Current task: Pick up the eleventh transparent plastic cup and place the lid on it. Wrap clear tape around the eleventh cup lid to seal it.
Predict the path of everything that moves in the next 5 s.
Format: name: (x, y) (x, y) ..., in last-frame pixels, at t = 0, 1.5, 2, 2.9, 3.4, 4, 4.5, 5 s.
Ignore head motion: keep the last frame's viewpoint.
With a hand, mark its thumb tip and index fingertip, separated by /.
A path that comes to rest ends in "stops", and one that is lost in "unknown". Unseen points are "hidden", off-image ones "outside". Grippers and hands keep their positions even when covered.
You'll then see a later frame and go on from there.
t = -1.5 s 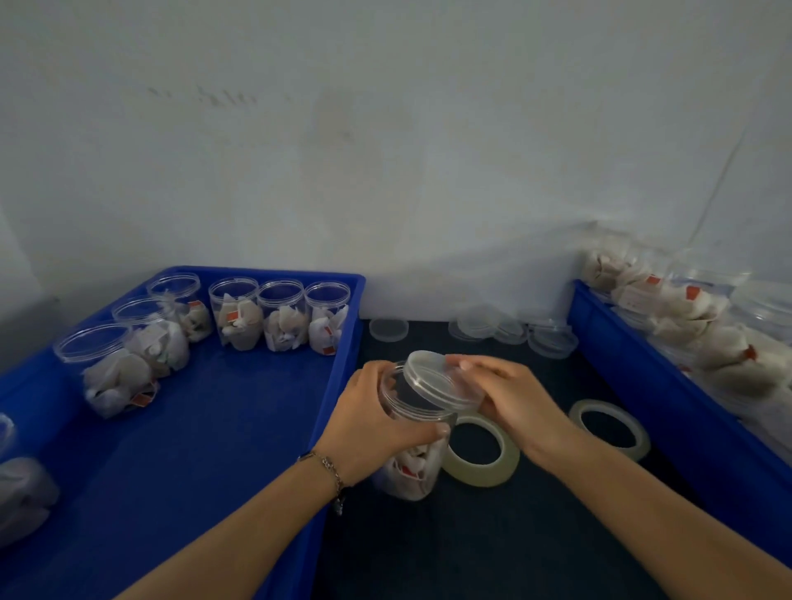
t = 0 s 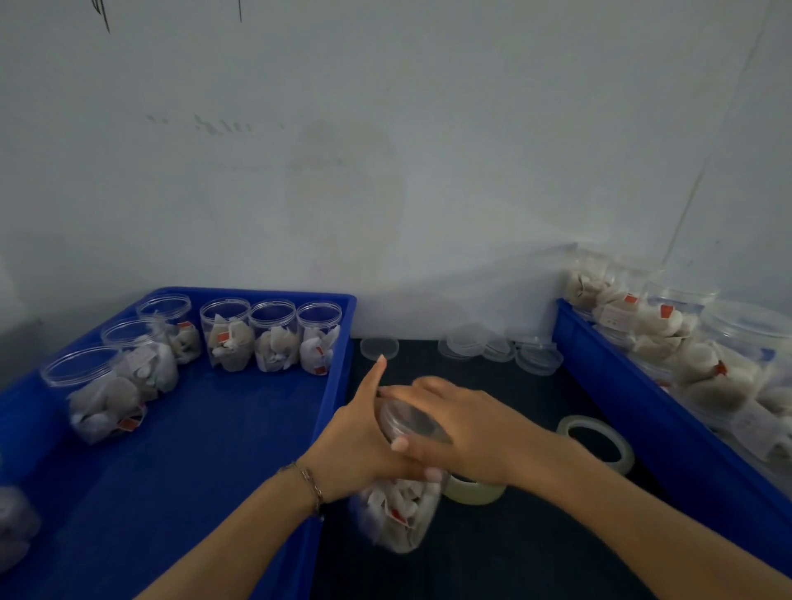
clear plastic cup of tea bags: (401, 485) hidden hidden (399, 451) (404, 474) (394, 473) stops
translucent round plastic lid: (412, 418) (431, 415) (416, 409) (396, 402) (413, 426) (393, 426) stops
yellowish roll of clear tape: (470, 480) (470, 480) (468, 469) (466, 458) (494, 466) (461, 470) (459, 503) (495, 531)
right hand: (389, 444)/(374, 389) (397, 433)/(377, 372) unknown

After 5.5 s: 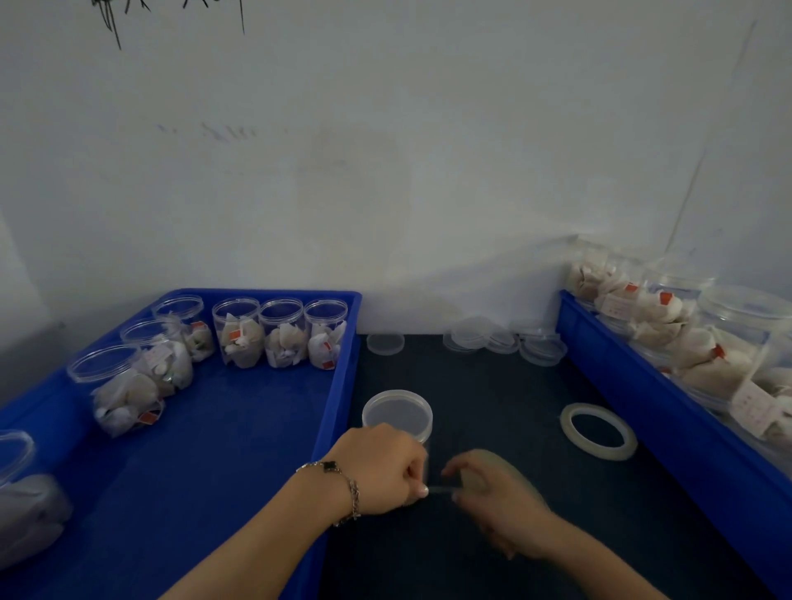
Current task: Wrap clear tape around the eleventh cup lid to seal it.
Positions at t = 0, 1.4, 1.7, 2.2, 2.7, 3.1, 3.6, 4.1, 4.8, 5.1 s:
clear plastic cup of tea bags: (398, 448) (398, 448) (398, 448) (398, 448) (398, 448) (398, 448) (398, 448) (399, 456) (426, 447) (420, 442)
translucent round plastic lid: (397, 413) (397, 413) (397, 413) (397, 413) (397, 413) (397, 413) (397, 413) (407, 399) (439, 382) (427, 375)
yellowish roll of clear tape: (501, 489) (483, 437) (475, 438) (492, 446) (506, 442) (503, 433) (496, 422) (481, 406) (523, 422) (510, 422)
left hand: (433, 487)/(422, 488) (443, 478)/(455, 441) (441, 475)/(455, 458) (411, 480)/(401, 497) (401, 462)/(388, 451) (399, 460)/(384, 454) (400, 455)/(378, 439) (408, 416)/(394, 369) (402, 376)/(425, 367) (450, 424)/(424, 376)
right hand: (460, 495)/(449, 471) (443, 497)/(447, 449) (439, 496)/(439, 445) (425, 470)/(431, 460) (423, 456)/(449, 435) (422, 453)/(443, 424) (422, 444)/(425, 386) (429, 420)/(426, 398) (456, 391)/(463, 380) (441, 389)/(449, 355)

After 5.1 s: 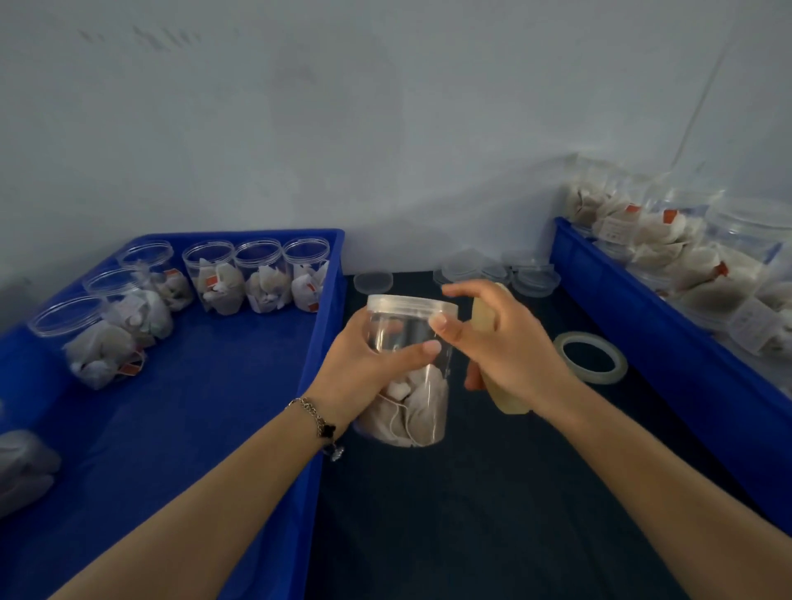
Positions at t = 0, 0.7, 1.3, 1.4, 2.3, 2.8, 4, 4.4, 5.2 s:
clear plastic cup of tea bags: (406, 376) (403, 358) (418, 371) (414, 376) (389, 367) (395, 369) (396, 368) (407, 384) (392, 381)
translucent round plastic lid: (412, 307) (409, 279) (422, 291) (423, 301) (397, 296) (403, 290) (417, 292) (413, 318) (399, 327)
yellowish roll of clear tape: (501, 350) (503, 301) hidden hidden (477, 359) (500, 303) hidden (457, 320) (457, 333)
left hand: (437, 356)/(410, 309) (410, 325)/(432, 322) (431, 336)/(428, 325) (439, 347)/(418, 314) (410, 328)/(385, 308) (407, 327)/(391, 311) (375, 295)/(388, 319) (446, 366)/(413, 330) (447, 367)/(426, 325)
right hand: (426, 319)/(435, 285) (484, 309)/(461, 289) (465, 326)/(464, 266) (473, 331)/(475, 256) (444, 349)/(436, 293) (465, 320)/(455, 270) (443, 319)/(454, 257) (443, 341)/(453, 268) (421, 353)/(400, 283)

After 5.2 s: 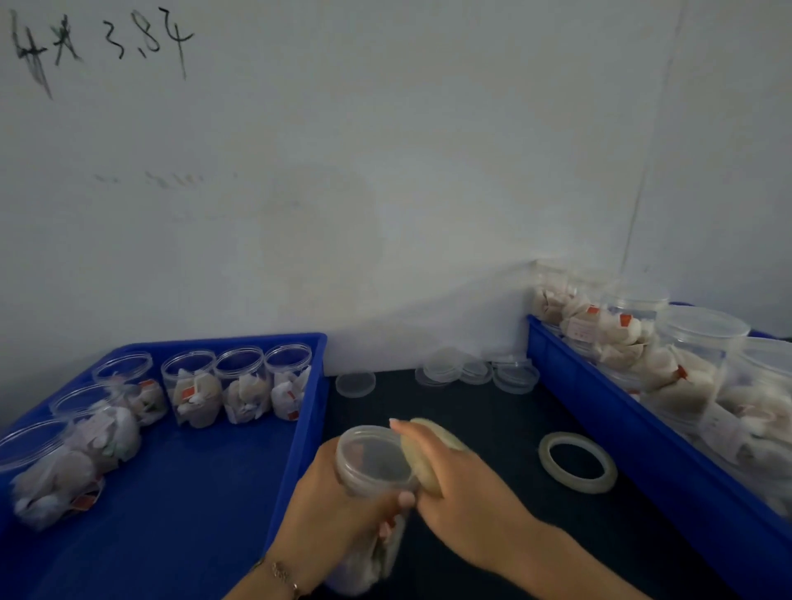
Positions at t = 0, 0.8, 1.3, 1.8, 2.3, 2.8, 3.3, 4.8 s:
clear plastic cup of tea bags: (370, 520) (332, 502) (340, 507) (376, 542) (382, 490) (345, 487) (339, 483) (385, 577)
translucent round plastic lid: (376, 455) (333, 422) (341, 421) (387, 444) (379, 422) (353, 411) (345, 398) (372, 501)
yellowish roll of clear tape: (436, 458) (430, 427) (429, 423) (461, 488) (436, 497) (418, 469) (427, 409) (432, 494)
left hand: (426, 503)/(405, 447) (351, 430)/(312, 416) (354, 436)/(337, 413) (397, 446)/(368, 443) (420, 489)/(369, 407) (380, 453)/(363, 408) (355, 440)/(357, 415) (401, 522)/(418, 480)
right hand: (401, 480)/(378, 407) (386, 440)/(376, 412) (394, 434)/(381, 400) (416, 479)/(380, 431) (372, 465)/(389, 411) (428, 488)/(416, 390) (423, 411)/(401, 338) (418, 547)/(378, 442)

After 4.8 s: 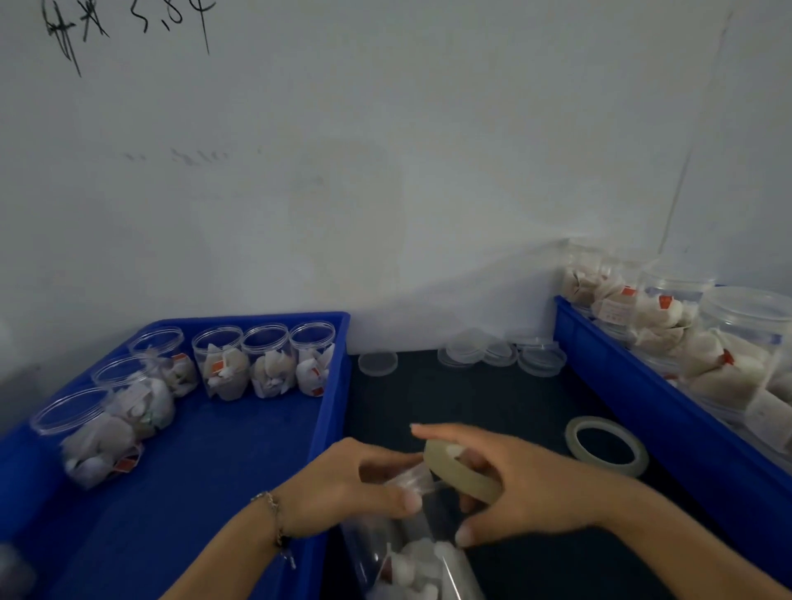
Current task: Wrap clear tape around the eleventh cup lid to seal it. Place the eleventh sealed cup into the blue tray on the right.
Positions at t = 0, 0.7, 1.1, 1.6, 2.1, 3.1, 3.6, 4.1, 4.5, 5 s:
clear plastic cup of tea bags: (411, 550) (412, 561) (388, 557) (393, 544) (371, 506) (408, 538) (518, 566) outside outside outside
translucent round plastic lid: (398, 476) (398, 476) (397, 490) (393, 469) (372, 443) (405, 485) (530, 493) outside outside outside
yellowish roll of clear tape: (464, 471) (494, 437) (485, 491) (463, 445) (432, 407) (469, 461) stops
left hand: (428, 498)/(444, 459) (415, 509)/(439, 451) (438, 502)/(417, 455) (433, 471)/(409, 442) (419, 451)/(404, 398) (447, 512)/(446, 431) (592, 507)/(568, 440) outside outside outside
right hand: (445, 523)/(405, 419) (434, 478)/(402, 433) (430, 496)/(425, 486) (426, 472)/(445, 492) (410, 426)/(420, 444) unknown

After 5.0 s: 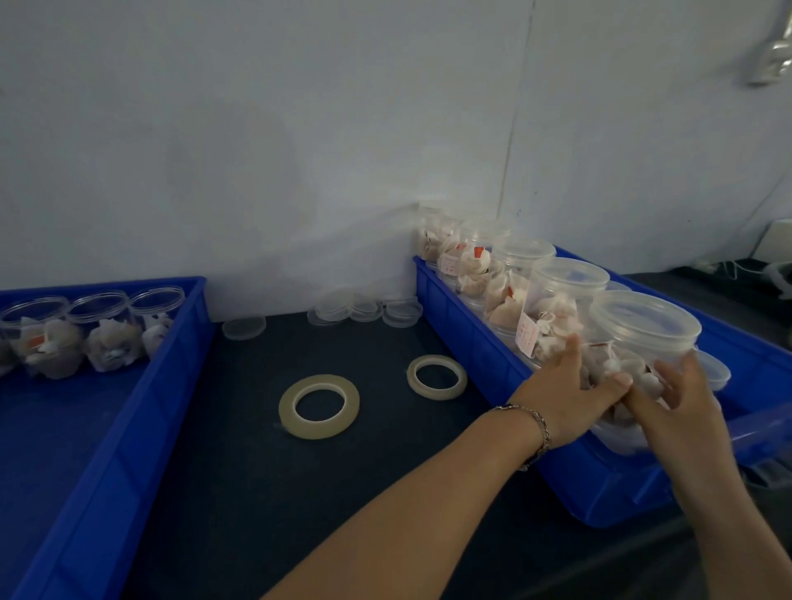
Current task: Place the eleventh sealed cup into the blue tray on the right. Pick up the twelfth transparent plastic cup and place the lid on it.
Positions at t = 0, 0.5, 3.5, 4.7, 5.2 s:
left hand: (629, 374)/(574, 329) (602, 414)/(562, 341) outside unknown
right hand: (609, 377)/(654, 346) (617, 392)/(735, 348) outside unknown

